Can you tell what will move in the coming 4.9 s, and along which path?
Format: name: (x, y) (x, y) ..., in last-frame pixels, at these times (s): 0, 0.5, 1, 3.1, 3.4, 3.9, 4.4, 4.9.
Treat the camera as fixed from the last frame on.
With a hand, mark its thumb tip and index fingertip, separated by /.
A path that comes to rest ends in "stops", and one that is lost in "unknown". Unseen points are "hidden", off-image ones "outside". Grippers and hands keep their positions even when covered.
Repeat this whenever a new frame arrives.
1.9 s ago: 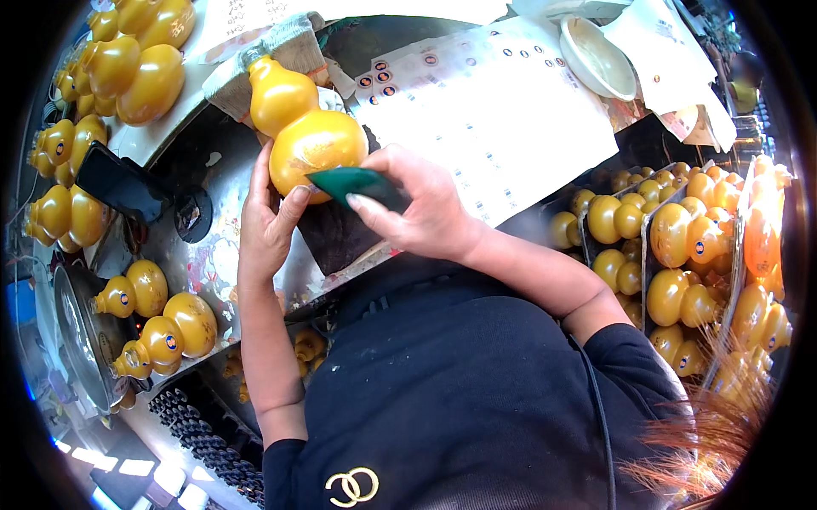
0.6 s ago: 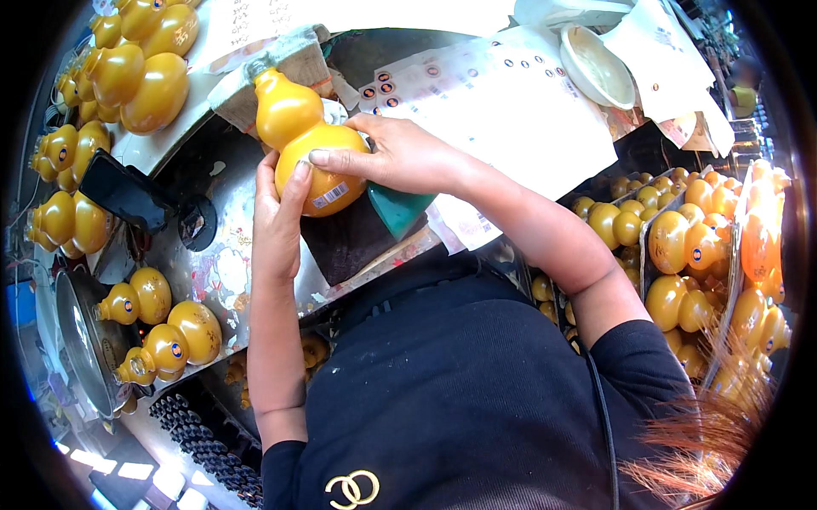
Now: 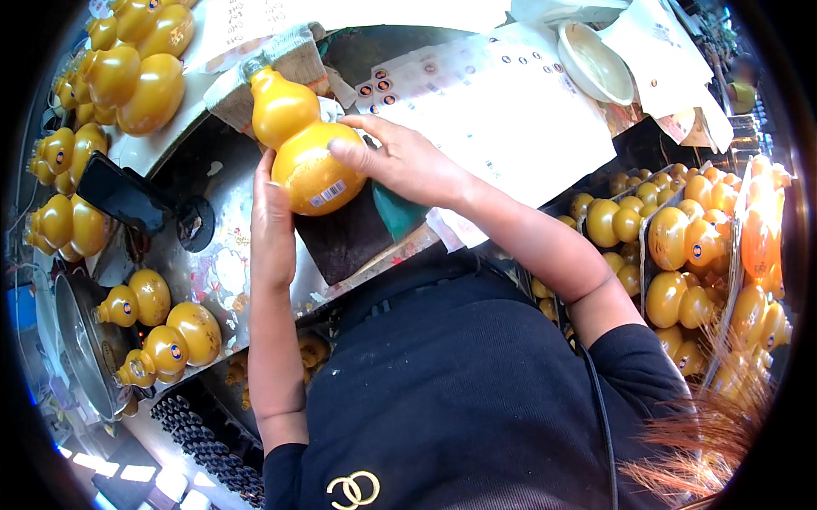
green plastic squeegee: (398, 212) (397, 211) (371, 185) (370, 148) (373, 154) (330, 206) (315, 118) (466, 153)
left hand: (272, 176)/(274, 148) (278, 177)/(280, 146) (270, 164)/(282, 141) (268, 155)/(279, 139) (288, 158)/(286, 138) (267, 158)/(289, 134) (263, 170)/(277, 147) (327, 212)/(258, 170)
right hand: (332, 157)/(347, 127) (338, 158)/(346, 123) (370, 195)/(351, 180) (362, 154)/(372, 107) (366, 164)/(380, 115) (350, 231)/(329, 230) (314, 129)/(311, 100) (453, 101)/(443, 125)

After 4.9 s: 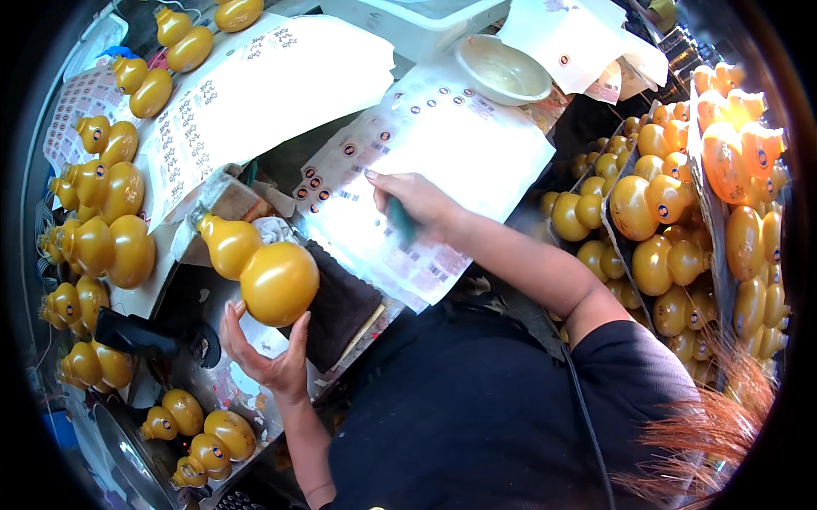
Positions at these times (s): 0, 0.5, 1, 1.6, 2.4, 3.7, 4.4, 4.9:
green plastic squeegee: (400, 221) (425, 194) (360, 136) (377, 139) (366, 182) (369, 273) stops
gold calligraphy decal: hidden hidden (253, 43) (277, 82) (289, 112) (274, 280) stops
left hand: (300, 313)/(230, 301) (298, 302)/(237, 283) (302, 305)/(241, 288) (307, 303)/(245, 286) (304, 302)/(242, 286) (271, 301)/(239, 269) (277, 307)/(242, 275) (265, 311)/(241, 275)
right hand: (371, 179)/(371, 203) (405, 156)/(383, 149) (319, 88)/(306, 86) (315, 100)/(304, 92) (313, 137)/(315, 128) (291, 278)/(290, 235) stops

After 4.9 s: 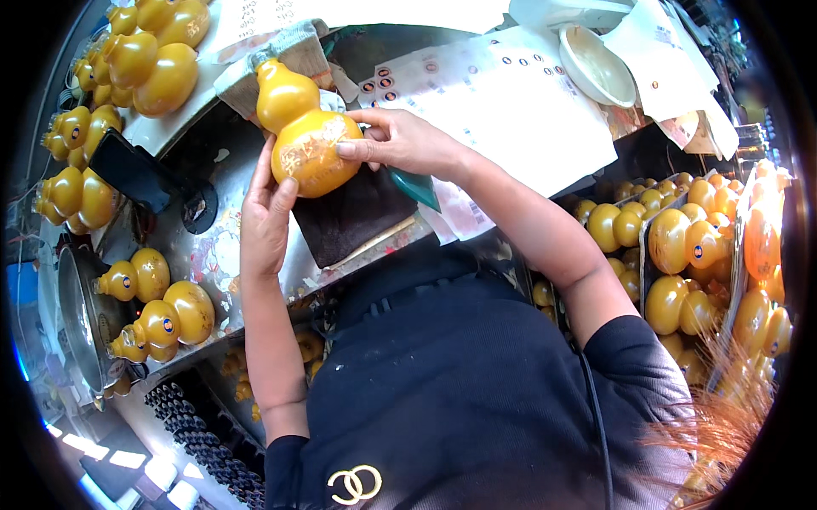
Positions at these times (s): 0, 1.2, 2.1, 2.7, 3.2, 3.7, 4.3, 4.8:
green plastic squeegee: (415, 187) (412, 189) (374, 168) (329, 193) (395, 173) (398, 173) (402, 181) (405, 177)
left hand: (292, 175)/(277, 138) (296, 176)/(285, 141) (294, 170)/(285, 134) (278, 162)/(289, 131) (293, 164)/(276, 129) (281, 155)/(289, 133) (262, 163)/(280, 137) (266, 158)/(281, 134)
right hand: (337, 154)/(343, 123) (338, 153)/(343, 124) (371, 170)/(383, 149) (348, 211)/(343, 207) (366, 132)/(373, 138) (326, 131)/(340, 129) (339, 122)/(341, 132) (334, 125)/(336, 130)

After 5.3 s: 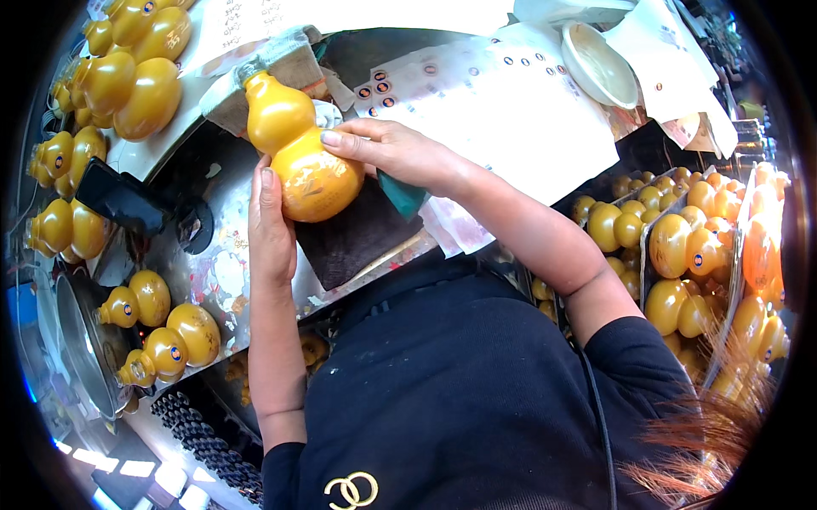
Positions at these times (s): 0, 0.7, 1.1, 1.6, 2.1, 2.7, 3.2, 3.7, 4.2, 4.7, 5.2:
green plastic squeegee: (402, 195) (404, 206) (403, 201) (403, 195) (334, 169) (379, 144) (384, 159) (320, 130) (296, 199) (290, 153) (315, 110)
left hand: (259, 168)/(281, 145) (256, 190)/(277, 160) (261, 169)/(281, 145) (261, 169)/(289, 148) (259, 167)/(263, 140) (249, 168)/(277, 146) (249, 168)/(280, 148) (255, 164)/(285, 144) (263, 155)/(292, 144) (254, 160)/(287, 144) (254, 169)/(284, 146)
right hand: (327, 140)/(331, 147) (336, 146)/(331, 147) (326, 140)/(335, 142) (325, 139)/(332, 152) (334, 177)/(337, 136) (371, 145)/(387, 117) (375, 157)/(396, 129) (313, 139)/(301, 100) (318, 190)/(295, 180) (275, 157)/(269, 123) (306, 123)/(313, 82)

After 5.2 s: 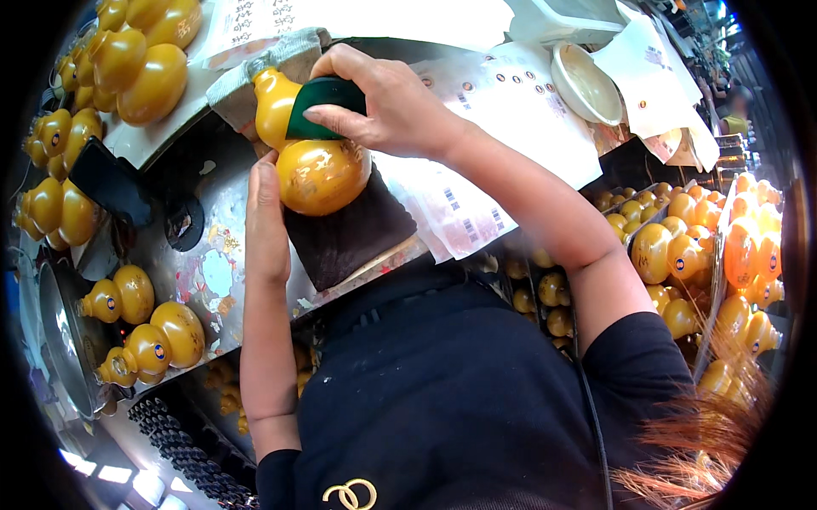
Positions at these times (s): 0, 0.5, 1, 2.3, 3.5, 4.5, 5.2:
yellow gourd-shaped bottle: (306, 148) (302, 146) (290, 154) (286, 166) (308, 137) (306, 148) (308, 150)
green plastic squeegee: (324, 108) (375, 128) (387, 216) (422, 116) (429, 153) (374, 154) (369, 150)
gold calligraphy decal: (322, 171) (316, 172) (311, 177) (303, 189) (325, 170) (319, 181) (322, 183)
round blue logo sticker: hidden hidden hidden hidden (327, 121) (281, 123) (281, 125)
left hand: (255, 163)/(284, 145) (251, 170)/(276, 149) (244, 181)/(259, 156) (222, 187)/(240, 164) (286, 149)/(272, 128) (267, 125)/(257, 115) (269, 123)/(258, 114)
right hand: (314, 120)/(324, 82) (364, 142)/(377, 113) (389, 221)/(381, 210) (398, 80)/(385, 70) (342, 121)/(339, 119) (289, 115)/(311, 94) (290, 116)/(304, 105)

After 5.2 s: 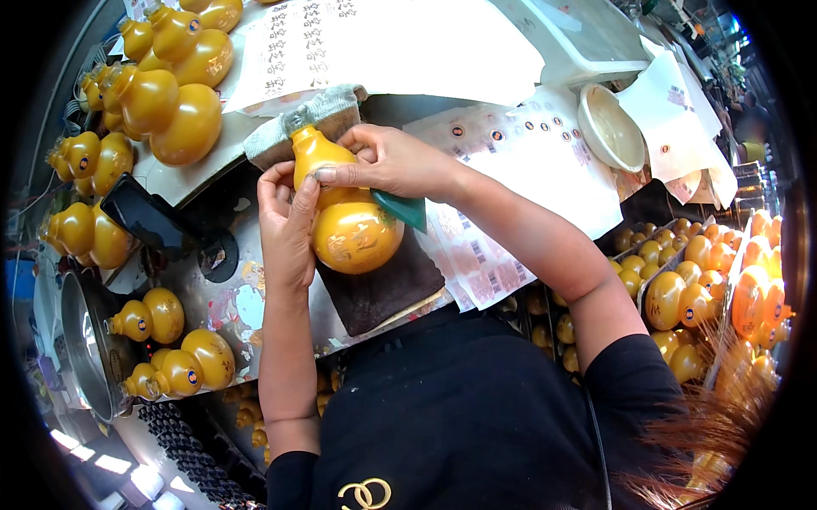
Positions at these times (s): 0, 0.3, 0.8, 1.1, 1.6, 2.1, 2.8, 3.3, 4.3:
green plastic squeegee: (402, 208) (409, 201) (402, 205) (403, 203) (406, 214) (394, 216) (398, 213) (404, 213) (371, 121)
left hand: (306, 179)/(294, 163) (307, 183)/(294, 165) (306, 173)/(308, 159) (303, 175)/(307, 159) (316, 183)/(316, 158) (294, 166)/(319, 157) (286, 169)/(317, 157) (303, 179)/(319, 159) (297, 162)/(327, 153)
right hand: (327, 175)/(339, 157) (332, 174)/(337, 161) (325, 172)/(338, 164) (332, 167)/(338, 166) (333, 186)/(344, 165) (317, 171)/(346, 162) (327, 158)/(342, 161) (329, 179)/(342, 161) (355, 95)/(356, 104)

